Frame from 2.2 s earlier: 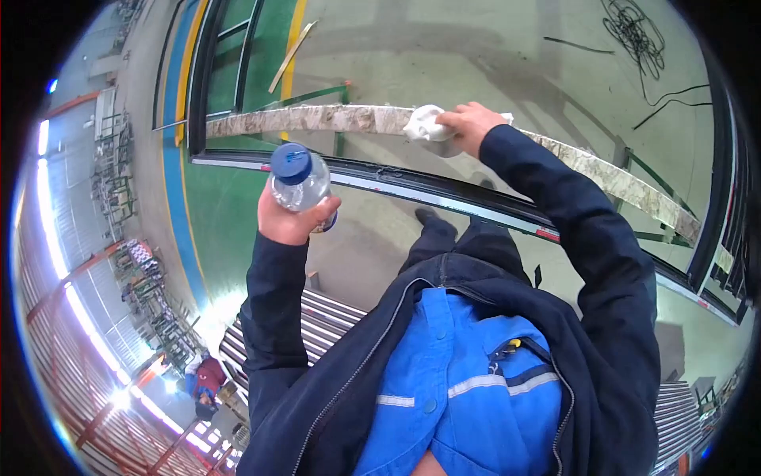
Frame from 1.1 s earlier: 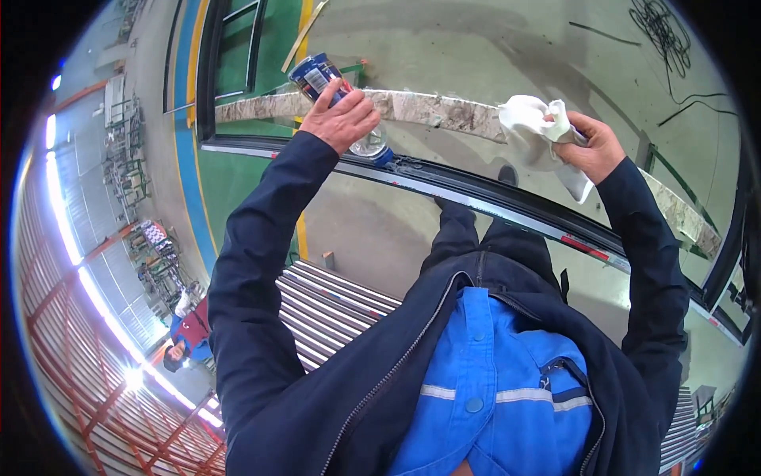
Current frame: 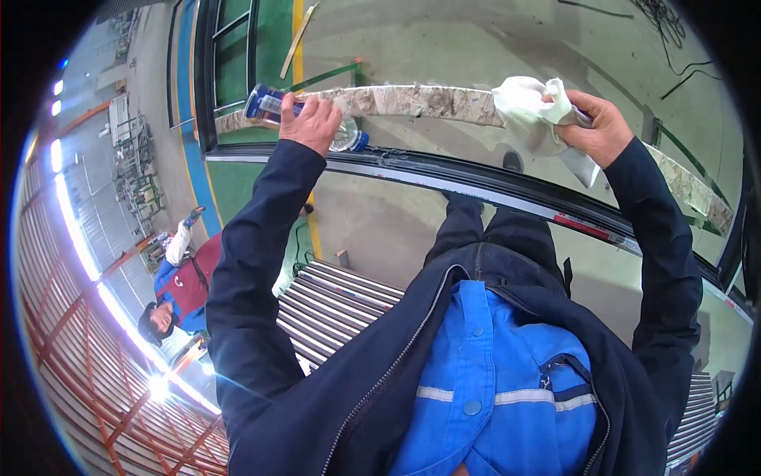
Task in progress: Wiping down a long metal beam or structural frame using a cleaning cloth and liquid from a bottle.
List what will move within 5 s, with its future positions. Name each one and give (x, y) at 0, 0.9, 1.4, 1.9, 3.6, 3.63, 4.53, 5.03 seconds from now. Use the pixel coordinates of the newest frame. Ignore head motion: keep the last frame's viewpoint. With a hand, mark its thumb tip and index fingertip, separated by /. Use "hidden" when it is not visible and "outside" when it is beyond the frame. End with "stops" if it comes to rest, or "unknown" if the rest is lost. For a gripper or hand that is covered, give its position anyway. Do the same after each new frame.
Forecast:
clear plastic bottle with blue cap: (307, 118) (309, 120) (300, 142) (309, 251) (360, 311) (360, 312) (361, 328) (356, 318)
off-white cleaning cloth: (539, 118) (537, 121) (537, 112) (499, 100) (498, 117) (497, 118) (396, 168) (390, 160)
left hand: (329, 121)/(333, 114) (330, 126)/(338, 122) (317, 146)/(304, 116) (341, 257)/(303, 224) (396, 320)/(348, 287) (395, 320)/(349, 288) (390, 332)/(350, 307) (386, 323)/(346, 297)
right hand: (560, 129)/(544, 100) (558, 132)/(542, 105) (558, 116)/(544, 84) (513, 94)/(498, 62) (503, 108)/(486, 86) (503, 110)/(484, 87) (423, 175)/(393, 171) (409, 166)/(390, 158)

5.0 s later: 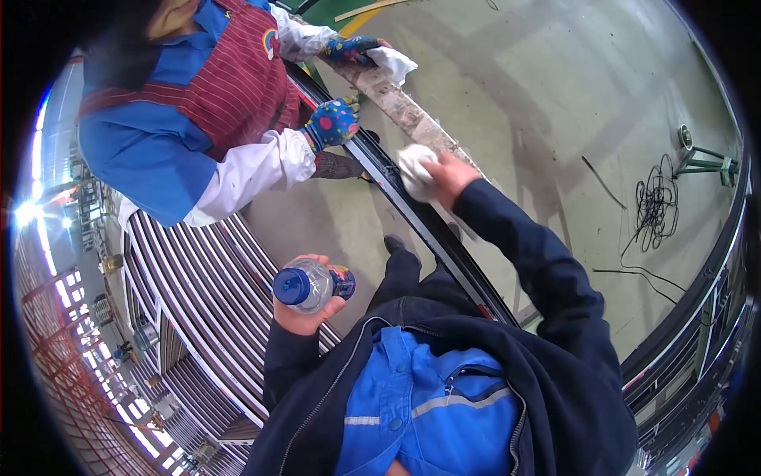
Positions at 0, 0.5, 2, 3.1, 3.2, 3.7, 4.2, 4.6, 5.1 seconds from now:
clear plastic bottle with blue cap: (314, 284) (322, 227) (323, 180) (324, 186) (322, 186) (314, 184) (326, 176) (325, 174) (330, 179)
off-white cleaning cloth: (417, 171) (437, 178) (448, 180) (451, 184) (450, 183) (452, 185) (452, 182) (449, 186) (450, 188)
left hand: (343, 306)/(314, 259) (353, 245)/(324, 204) (340, 170)/(343, 164) (349, 177)/(344, 174) (346, 175)/(342, 173) (334, 173)/(333, 172) (347, 167)/(347, 167) (352, 166)/(350, 163) (349, 188)/(350, 166)
right hand: (428, 188)/(418, 171) (444, 186)/(435, 177) (452, 155)/(432, 151) (458, 157)/(436, 155) (458, 155)/(434, 153) (455, 157)/(431, 154) (450, 161)/(432, 161) (452, 168)/(435, 171) (452, 169)/(435, 171)

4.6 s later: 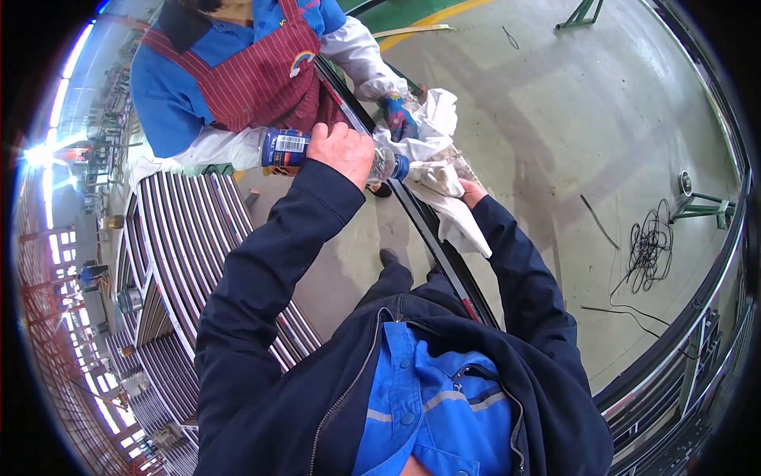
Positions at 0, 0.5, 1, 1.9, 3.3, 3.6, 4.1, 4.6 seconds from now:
clear plastic bottle with blue cap: (334, 156) (337, 162) (303, 226) (301, 242) (298, 243) (296, 238) (300, 237) (306, 229)
off-white cleaning cloth: (444, 194) (444, 196) (478, 216) (396, 162) (404, 179) (443, 183) (400, 175) (401, 168)
left hand: (359, 153)/(357, 151) (352, 174)/(356, 153) (322, 244)/(299, 208) (322, 257)/(302, 230) (320, 254)/(300, 231) (319, 249)/(300, 225) (322, 249)/(304, 226) (326, 241)/(310, 218)
right hand: (448, 178)/(432, 179) (447, 179)/(432, 179) (488, 200)/(474, 197) (404, 178)/(396, 160) (412, 191)/(410, 187) (440, 193)/(435, 190) (411, 190)/(395, 174) (413, 187)/(397, 171)

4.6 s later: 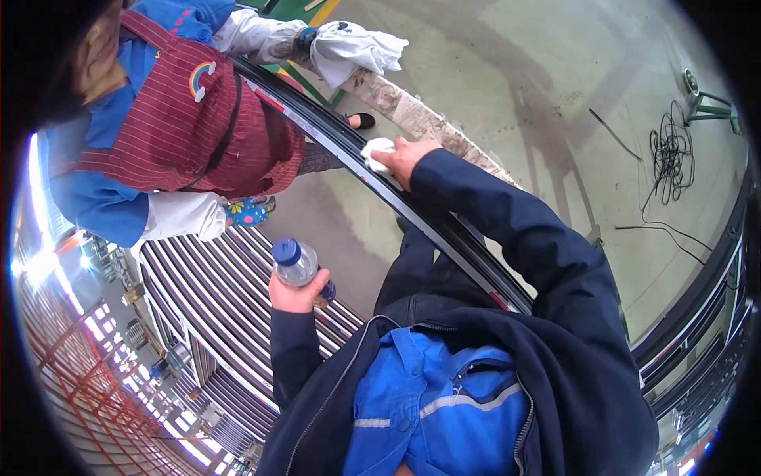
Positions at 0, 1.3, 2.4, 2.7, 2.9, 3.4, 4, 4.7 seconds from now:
clear plastic bottle with blue cap: (301, 268) (270, 130) (269, 134) (263, 143) (263, 140) (256, 140) (256, 135) (253, 132)
off-white cleaning cloth: (380, 157) (414, 187) (405, 196) (408, 209) (383, 187) (391, 199) (379, 185) (399, 212)
left hand: (325, 273)/(302, 252) (292, 110)/(265, 118) (292, 121)/(253, 134) (286, 131)/(245, 147) (286, 129)/(246, 146) (281, 128)/(241, 147) stops
right hand: (401, 174)/(378, 160) (431, 203)/(398, 181) (427, 211)/(391, 194) (430, 223)/(391, 206) (406, 205)/(372, 190) (413, 213)/(379, 197) (404, 203)/(370, 189) (414, 220)/(388, 206)

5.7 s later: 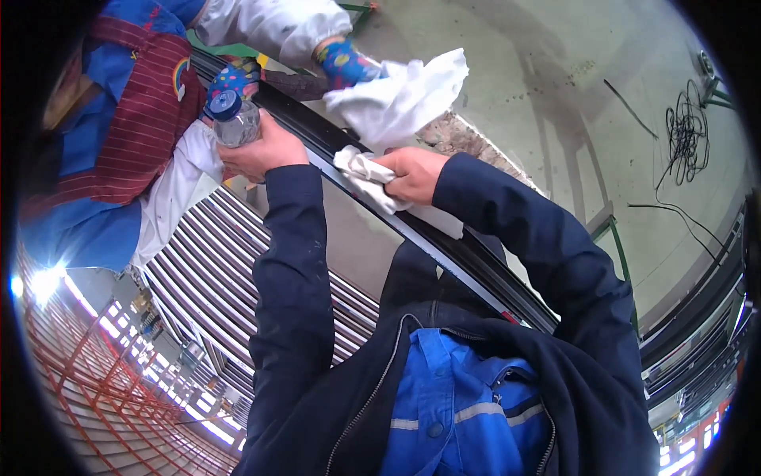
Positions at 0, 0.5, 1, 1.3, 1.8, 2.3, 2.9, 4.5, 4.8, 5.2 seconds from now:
clear plastic bottle with blue cap: (237, 125) (233, 125) (230, 128) (233, 126) (242, 125) (246, 124) (250, 120) (256, 128) stops
off-white cleaning cloth: (369, 177) (385, 199) (407, 214) (421, 220) (398, 183) (404, 184) (399, 170) (401, 158) (381, 144) (364, 130)
left hand: (264, 112)/(223, 142) (262, 112)/(217, 150) (259, 114)/(218, 144) (263, 112)/(217, 145) (266, 109)/(225, 140) (266, 107)/(229, 137) (270, 101)/(231, 132) stops
right hand: (398, 196)/(373, 186) (414, 212)/(382, 204) (429, 224)/(409, 219) (444, 236)/(421, 226) (425, 193)/(393, 170) (405, 181)/(415, 163) (403, 169)/(418, 154) (399, 170)/(408, 156) (384, 156)/(396, 142) (374, 145)/(385, 132)

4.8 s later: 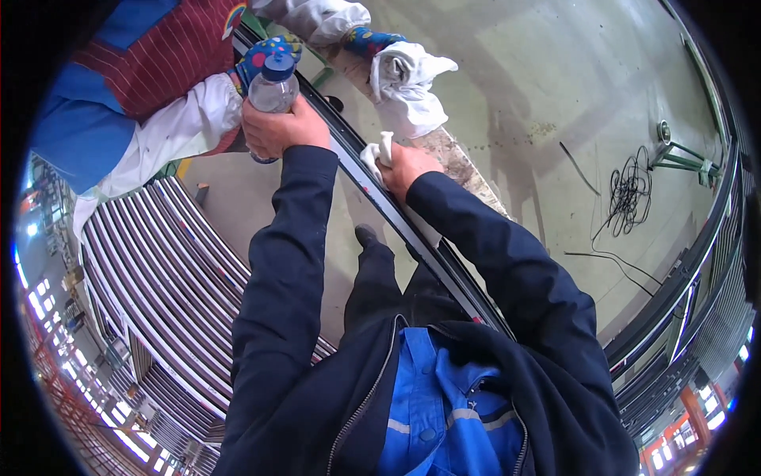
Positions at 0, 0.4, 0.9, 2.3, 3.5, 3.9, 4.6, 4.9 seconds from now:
clear plastic bottle with blue cap: (272, 101) (274, 100) (272, 99) (267, 103) (255, 102) (247, 105) stops
off-white cleaning cloth: (378, 157) (365, 141) (368, 146) (376, 161) (412, 216) (394, 211) (388, 204) (390, 206)
left hand: (297, 86)/(250, 98) (298, 85)/(250, 99) (298, 86)/(250, 100) (291, 92)/(247, 102) (285, 97)/(235, 110) (278, 98)/(232, 112) (283, 92)/(238, 105) (280, 96)/(235, 105)
right hand: (380, 168)/(390, 159) (372, 156)/(383, 148) (375, 161)/(385, 155) (381, 174)/(390, 169) (424, 234)/(413, 220) (410, 226)/(392, 218) (414, 222)/(385, 206) (415, 227)/(384, 208)

